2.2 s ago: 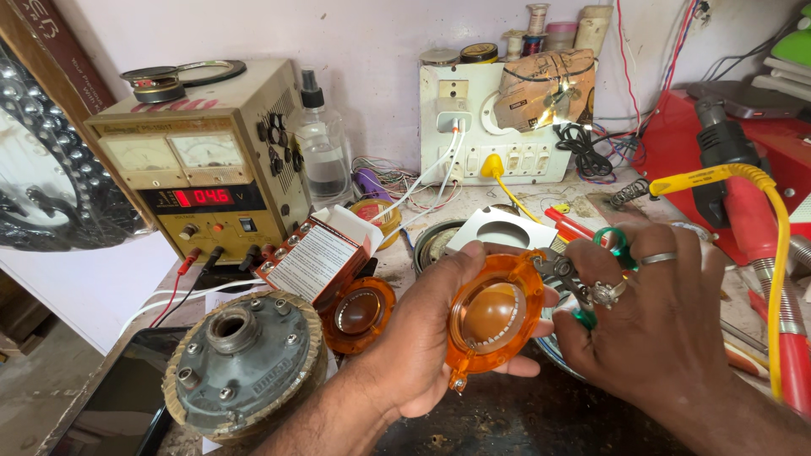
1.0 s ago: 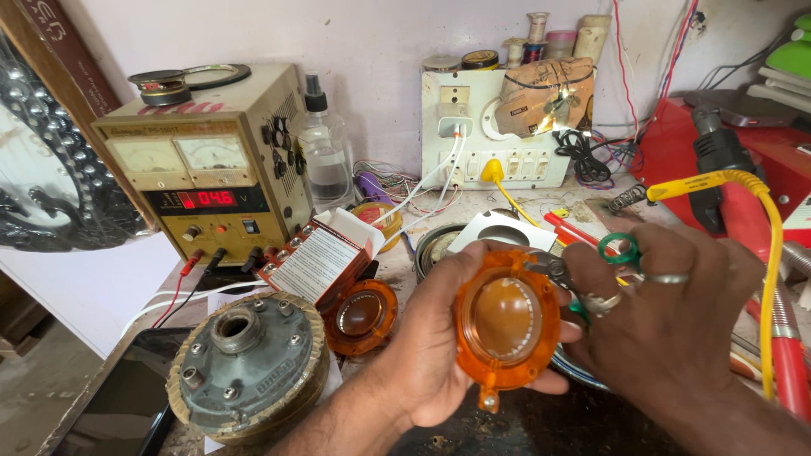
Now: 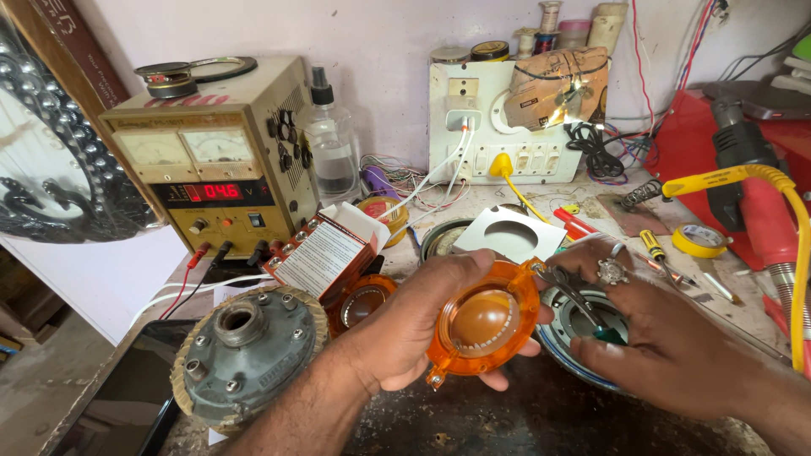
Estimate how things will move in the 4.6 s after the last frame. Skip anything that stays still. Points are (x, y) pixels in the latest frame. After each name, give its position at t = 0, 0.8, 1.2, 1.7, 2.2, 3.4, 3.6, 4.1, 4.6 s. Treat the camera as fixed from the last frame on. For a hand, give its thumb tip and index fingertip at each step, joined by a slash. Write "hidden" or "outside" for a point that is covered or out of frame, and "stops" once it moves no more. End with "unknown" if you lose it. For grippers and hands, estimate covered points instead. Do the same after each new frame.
orange speaker diaphragm: (485, 319) (500, 267) (491, 281) (497, 276) (503, 272) (532, 294) (545, 298) (514, 294) (505, 267)
green-handled wire cutters: (583, 304) (586, 287) (586, 315) (630, 252) (634, 266) (658, 308) (641, 314) (671, 301) (612, 307)
left hand: (479, 251)/(534, 288) (537, 335)/(482, 197) (509, 317)/(488, 219) (539, 320)/(489, 204) (551, 332)/(522, 204) (577, 361)/(547, 223) (570, 352)/(553, 225) (472, 259)/(518, 196) (456, 236)/(488, 240)
right hand: (582, 347)/(554, 294) (574, 323)/(580, 272) (582, 353)/(559, 311) (619, 291)/(643, 244) (619, 289)/(625, 257) (613, 362)/(590, 262) (596, 349)/(586, 243) (609, 328)/(597, 244) (572, 314)/(578, 278)

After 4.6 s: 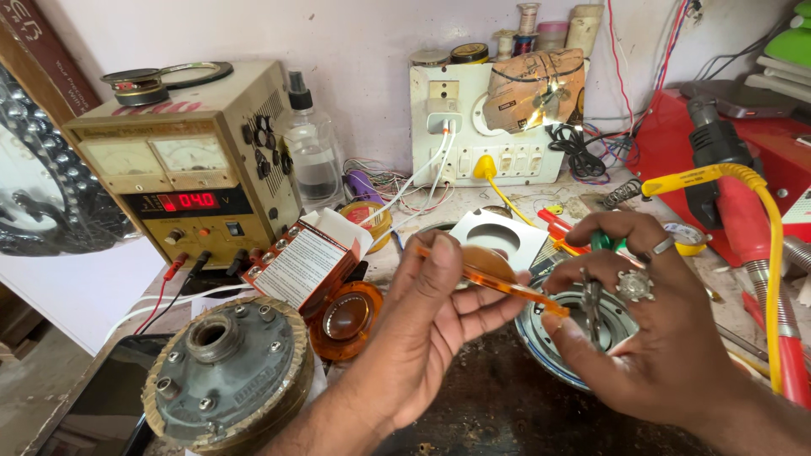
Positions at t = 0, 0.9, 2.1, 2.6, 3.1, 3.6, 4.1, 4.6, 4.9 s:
orange speaker diaphragm: (484, 272) (528, 302) (449, 316) (480, 286) (483, 282) (488, 285) (494, 291) stops
green-handled wire cutters: (592, 310) (646, 317) (540, 263) (581, 257) (580, 277) (593, 283) (595, 287) stops
left hand: (432, 243)/(467, 245) (541, 386)/(492, 223) (394, 328)/(488, 261) (583, 352)/(479, 209) (510, 340)/(460, 211) (497, 342)/(476, 210) (502, 347)/(482, 214) stops
right hand: (552, 318)/(557, 281) (594, 302)/(597, 273) (524, 400)/(550, 310) (561, 342)/(597, 198) (576, 321)/(559, 240) (596, 329)/(564, 254) (604, 333)/(587, 315) (595, 327)/(586, 312) (588, 325)/(590, 305)

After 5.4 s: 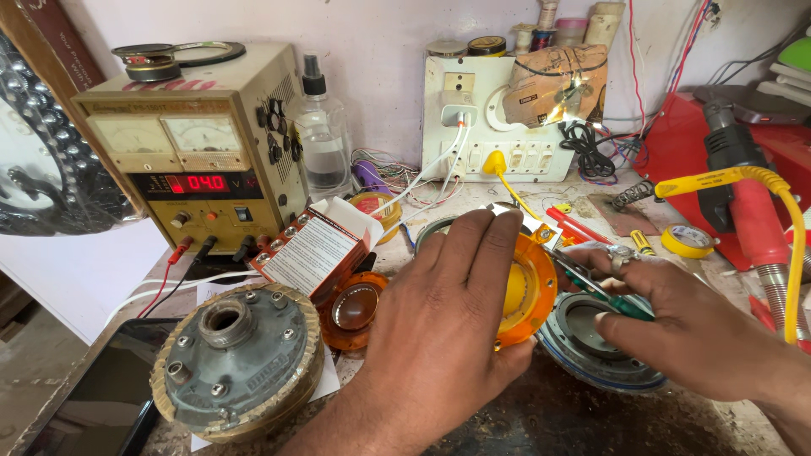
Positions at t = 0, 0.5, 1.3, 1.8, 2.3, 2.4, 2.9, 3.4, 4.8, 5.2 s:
orange speaker diaphragm: (516, 288) (510, 287) (502, 290) (499, 291) (510, 285) (513, 286) (489, 267) (495, 290) (496, 289) (484, 286)
green-handled wire cutters: (599, 291) (595, 291) (585, 289) (582, 287) (597, 288) (597, 285) (594, 277) (603, 303) (600, 301) (587, 303)
left hand: (518, 345)/(509, 215) (511, 342)/(505, 215) (514, 345)/(497, 220) (512, 350)/(495, 225) (531, 346)/(507, 210) (543, 346)/(507, 205) (458, 239)/(521, 228) (461, 253)/(487, 242) (480, 254)/(512, 246) (464, 249)/(493, 244)
right hand: (599, 325)/(577, 268) (574, 335)/(574, 274) (576, 318)/(569, 266) (574, 316)/(562, 257) (606, 338)/(586, 314) (610, 338)/(592, 308) (596, 327)/(567, 239) (606, 349)/(563, 278) (606, 343)/(580, 315) (587, 341)/(569, 312)

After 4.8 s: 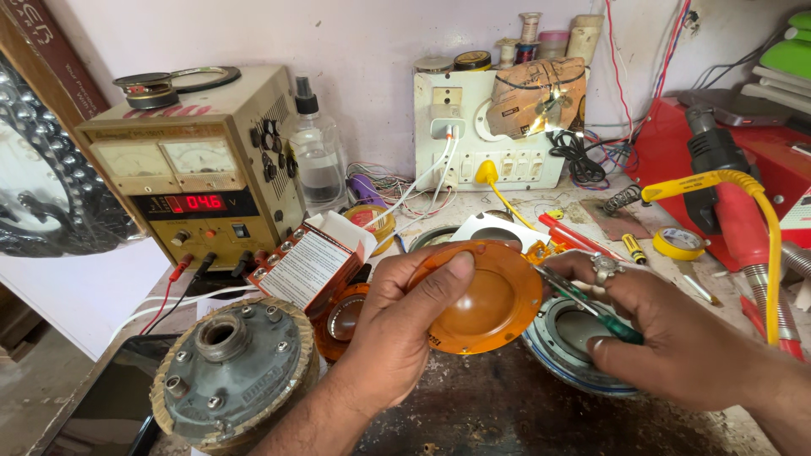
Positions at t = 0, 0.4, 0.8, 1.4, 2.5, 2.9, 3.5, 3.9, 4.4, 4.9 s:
orange speaker diaphragm: (478, 298) (468, 295) (473, 295) (469, 295) (474, 299) (474, 289) (466, 271) (464, 270) (468, 269) (469, 280)
green-handled wire cutters: (589, 305) (576, 308) (580, 304) (573, 304) (583, 305) (581, 295) (572, 287) (570, 290) (569, 288) (582, 291)
left hand: (460, 264)/(493, 255) (446, 259)/(476, 253) (446, 261)/(474, 253) (445, 259)/(475, 253) (443, 263)/(474, 255) (461, 271)/(485, 248) (487, 307)/(507, 269) (493, 309)/(509, 274) (497, 311)/(517, 273) (467, 247)/(475, 224)
right hand: (595, 347)/(571, 320) (576, 346)/(559, 317) (584, 344)/(559, 315) (573, 336)/(543, 285) (593, 358)/(579, 323) (583, 338)/(559, 300) (584, 339)/(554, 267) (581, 343)/(548, 272) (585, 337)/(548, 286) (580, 331)/(560, 275)

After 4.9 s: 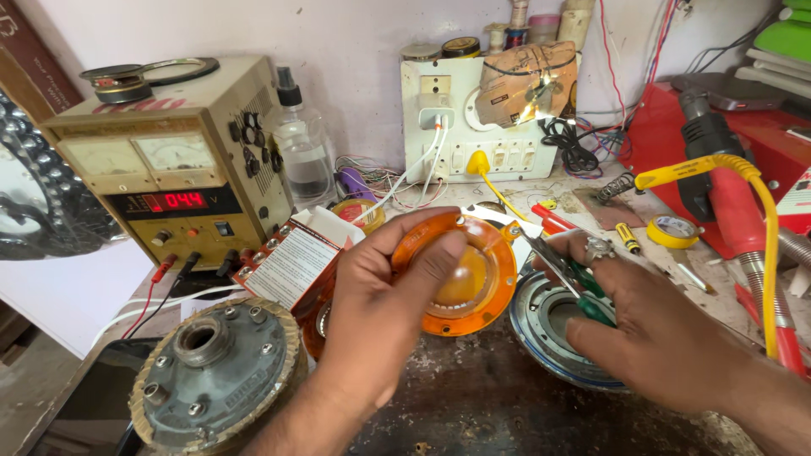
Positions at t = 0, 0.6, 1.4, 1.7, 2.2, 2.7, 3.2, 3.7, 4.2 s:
orange speaker diaphragm: (459, 275) (450, 299) (452, 299) (453, 298) (454, 292) (473, 331) (462, 333) (461, 330) (465, 322)
green-handled wire cutters: (575, 282) (566, 291) (552, 284) (546, 280) (553, 281) (570, 290) (565, 304) (560, 293) (551, 289)
left hand: (456, 241)/(464, 217) (455, 254)/(478, 243) (456, 253)/(475, 248) (456, 252)/(475, 254) (460, 250)/(480, 246) (453, 268)/(505, 265) (445, 252)/(514, 285) (443, 252)/(513, 288) (444, 252)/(503, 276)
right hand: (574, 324)/(553, 267) (573, 341)/(547, 274) (555, 330)/(557, 273) (545, 320)/(558, 242) (554, 318)/(562, 257) (572, 334)/(555, 293) (573, 353)/(544, 283) (566, 346)/(553, 306) (544, 331)/(560, 259)

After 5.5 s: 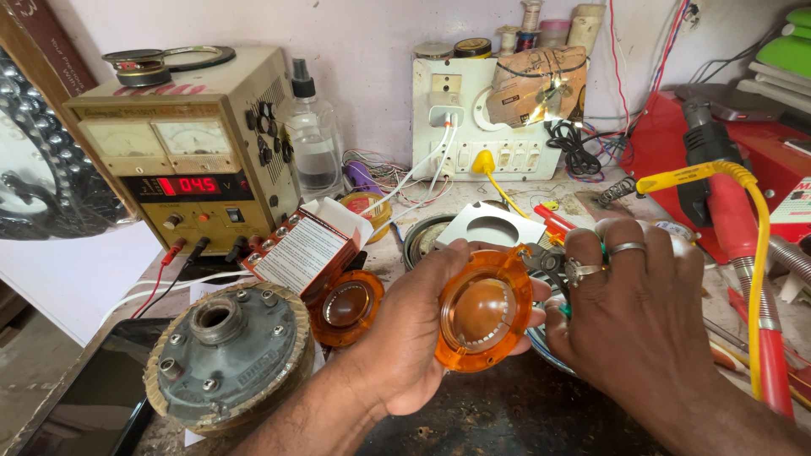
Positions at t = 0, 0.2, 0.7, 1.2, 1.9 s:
orange speaker diaphragm: (483, 310) (485, 311) (488, 309) (493, 308) (485, 270)
green-handled wire cutters: (556, 269) (555, 268) (556, 266) (555, 257) (569, 255)
left hand: (457, 244)/(522, 263) (455, 242)/(520, 263) (454, 243)/(525, 264) (448, 240)/(522, 259) (465, 229)/(497, 235)
right hand: (554, 299)/(580, 244) (556, 306)/(580, 241) (558, 304)/(581, 238) (575, 279)/(595, 231) (556, 294)/(590, 215)

